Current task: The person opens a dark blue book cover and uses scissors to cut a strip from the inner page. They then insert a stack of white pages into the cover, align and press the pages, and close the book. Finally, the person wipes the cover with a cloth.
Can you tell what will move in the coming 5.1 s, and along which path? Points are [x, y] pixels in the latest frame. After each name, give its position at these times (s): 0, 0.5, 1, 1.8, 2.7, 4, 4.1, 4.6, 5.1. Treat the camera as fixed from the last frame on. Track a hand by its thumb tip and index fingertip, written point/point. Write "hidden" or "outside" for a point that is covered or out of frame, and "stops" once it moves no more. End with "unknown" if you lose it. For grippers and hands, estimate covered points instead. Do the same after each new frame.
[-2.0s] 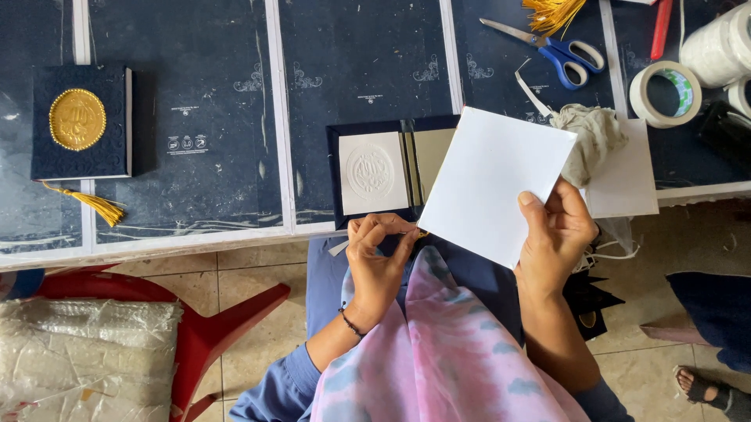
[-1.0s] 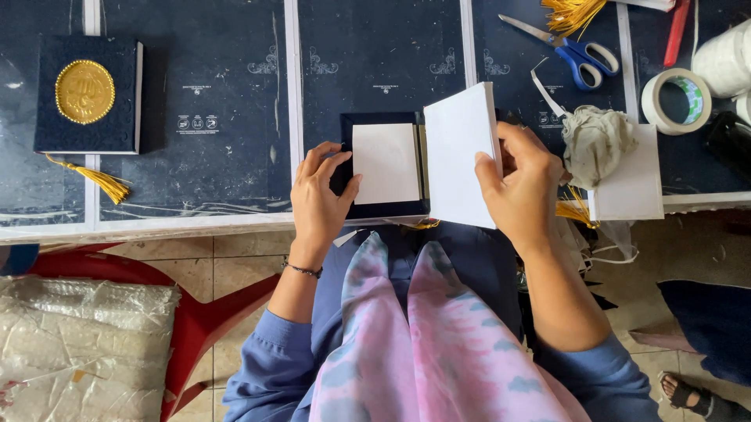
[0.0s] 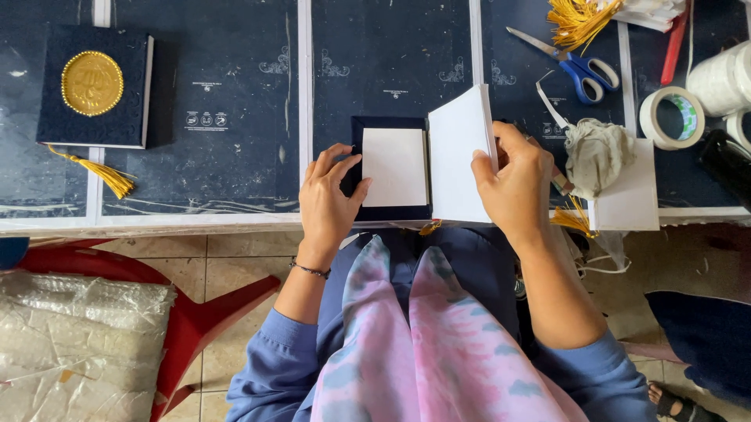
dark blue book cover: [420, 169] [419, 167] [416, 169] [416, 174] [416, 165] [418, 167] [419, 170] [403, 154] [403, 154]
stack of white pages with red endpapers and tassel: [461, 158] [459, 156] [456, 153] [454, 154] [453, 154] [447, 152] [447, 153] [447, 150] [457, 139]
left hand: [368, 180]/[359, 157] [368, 182]/[358, 159] [369, 181]/[358, 158] [415, 107]/[422, 99] [430, 111]/[434, 108] [412, 192]/[416, 165] [411, 193]/[417, 167] [429, 189]/[432, 176] [444, 188]/[450, 169]
right hand: [482, 148]/[490, 127] [477, 147]/[482, 129] [473, 147]/[478, 126] [469, 146]/[483, 121] [466, 147]/[477, 124] [463, 146]/[470, 129] [465, 144]/[471, 127] [462, 142]/[472, 126] [435, 141]/[474, 137]

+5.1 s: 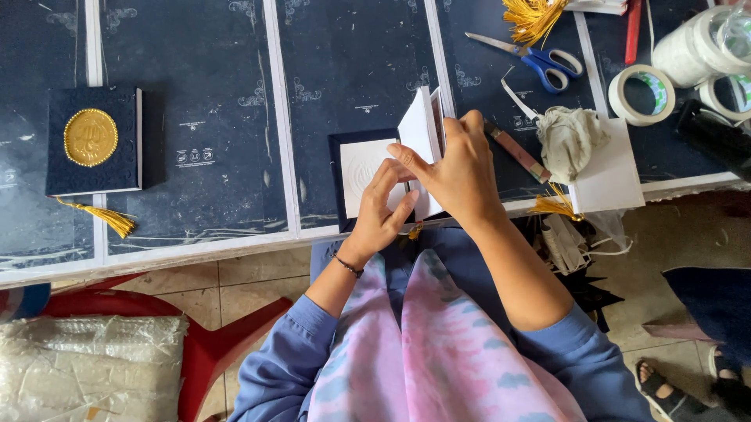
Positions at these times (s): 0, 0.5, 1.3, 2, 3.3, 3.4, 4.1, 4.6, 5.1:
stack of white pages with red endpapers and tassel: [421, 143] [424, 150] [437, 161] stops
left hand: [416, 190]/[419, 172] [444, 233]/[451, 171] [444, 205]/[438, 172] [432, 204]/[434, 177] [421, 205]/[430, 183] [421, 205]/[429, 183] [420, 208]/[428, 187] [420, 210]/[426, 189] [414, 207]/[430, 190]
right hand: [399, 147]/[439, 139] [439, 124]/[432, 145] [473, 157]/[483, 154] [476, 162]/[484, 161] [473, 170]/[485, 169] [474, 170]/[486, 169] [474, 171]/[485, 171] [473, 173]/[486, 174] [475, 167]/[487, 166]

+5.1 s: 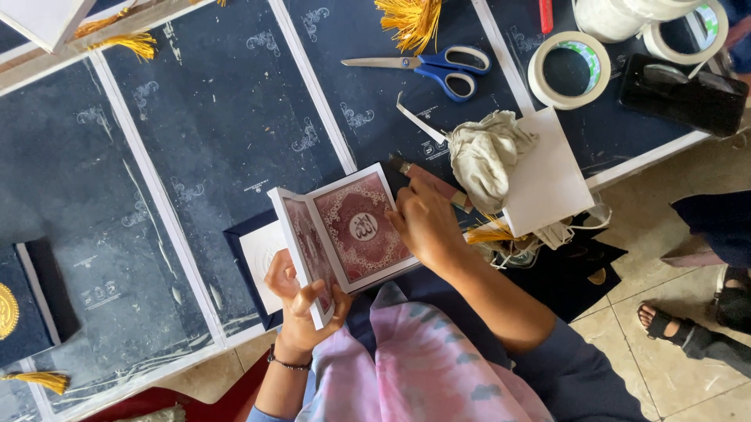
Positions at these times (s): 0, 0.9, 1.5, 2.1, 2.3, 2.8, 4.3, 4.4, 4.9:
stack of white pages with red endpapers and tassel: [340, 237] [338, 237] [338, 235] [325, 239] [318, 240] [317, 239] [328, 238] [310, 248] [288, 256]
left hand: [327, 288]/[323, 285] [322, 287]/[333, 303] [323, 284]/[318, 281] [340, 285]/[321, 278] [340, 282]/[321, 276] [340, 283]/[319, 275] [343, 296]/[313, 270] [346, 307]/[316, 269] [344, 323]/[315, 275]
right hand: [389, 213]/[402, 210] [388, 211]/[403, 171] [395, 214]/[379, 182] [334, 247]/[313, 218] [325, 230]/[302, 198] [327, 234]/[303, 202] [368, 200]/[368, 195] [340, 229]/[330, 226] [311, 255]/[308, 246]

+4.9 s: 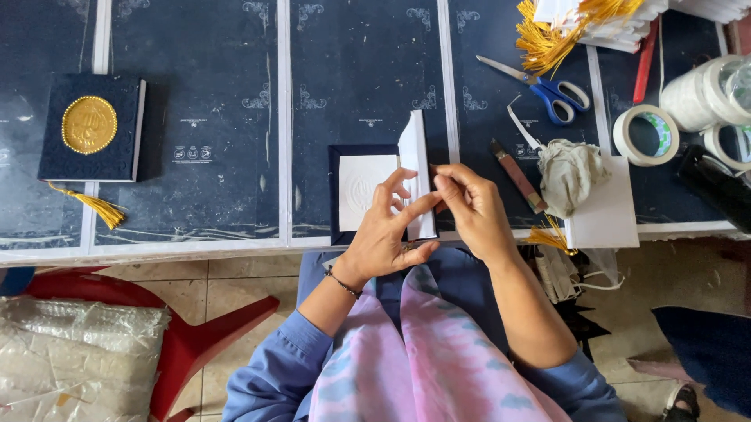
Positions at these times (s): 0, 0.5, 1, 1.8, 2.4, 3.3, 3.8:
stack of white pages with red endpapers and tassel: [417, 172] [420, 169] [405, 180] [399, 187] [407, 185] stops
left hand: [440, 246]/[439, 193] [442, 256]/[437, 187] [367, 209]/[364, 195] [333, 201]/[325, 206] [335, 205]/[325, 208] [338, 202]/[325, 206] [342, 203]/[325, 210]
right hand: [438, 178]/[430, 174] [440, 171]/[440, 164] [426, 187]/[445, 158] [435, 187]/[444, 156] [466, 186]/[471, 160] stops

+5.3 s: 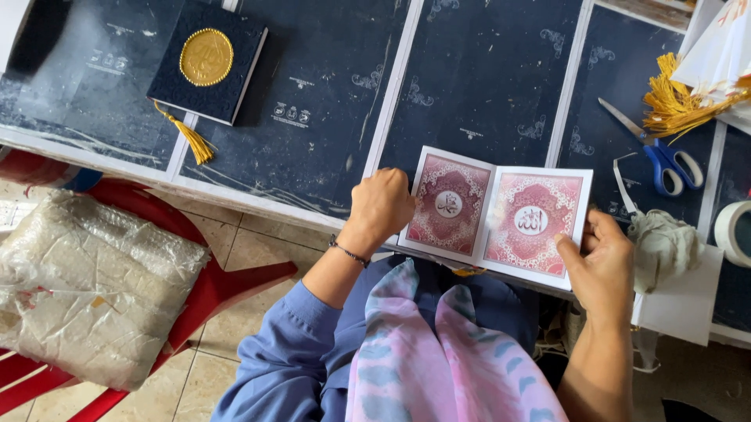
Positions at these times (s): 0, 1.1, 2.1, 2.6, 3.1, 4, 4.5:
left hand: [406, 198]/[395, 199] [407, 198]/[397, 209] [411, 199]/[399, 208] [418, 203]/[400, 204] [419, 202]/[399, 201] [437, 217]/[468, 193] [480, 227]/[498, 180]

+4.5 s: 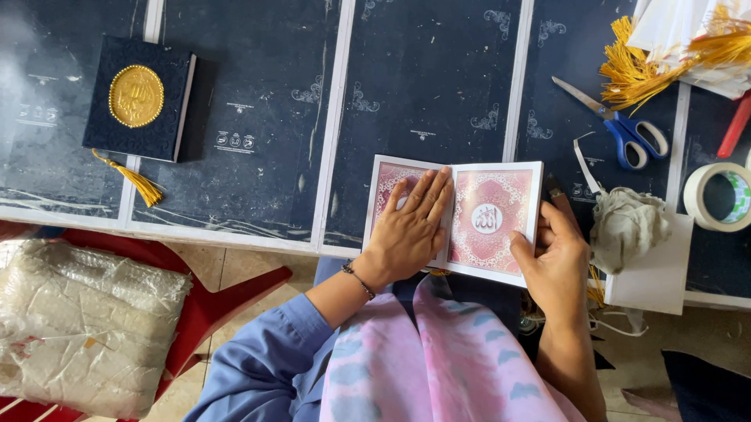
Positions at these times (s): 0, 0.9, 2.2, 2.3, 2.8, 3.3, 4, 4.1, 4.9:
dark blue book cover: hidden hidden [442, 269] [442, 269] [444, 225] [461, 215] [506, 216] [482, 207] [480, 227]
stack of white pages with red endpapers and tassel: [454, 217] [452, 214] [450, 214] [452, 217] [453, 216] [486, 199] [541, 189] [506, 172] [497, 185]
left hand: [440, 232]/[452, 184] [440, 220]/[434, 169] [429, 287]/[435, 241] [417, 267]/[412, 218] [391, 218]/[380, 181] [455, 247]/[473, 223] [383, 218]/[394, 208] [392, 218]/[402, 207] [433, 227]/[437, 203]
right hand: [513, 237]/[532, 205] [514, 237]/[532, 206] [508, 232]/[527, 202] [509, 234]/[529, 204] [499, 227]/[517, 197] [464, 220]/[488, 193] [521, 235]/[547, 196] [493, 224]/[517, 185] [493, 246]/[504, 177]

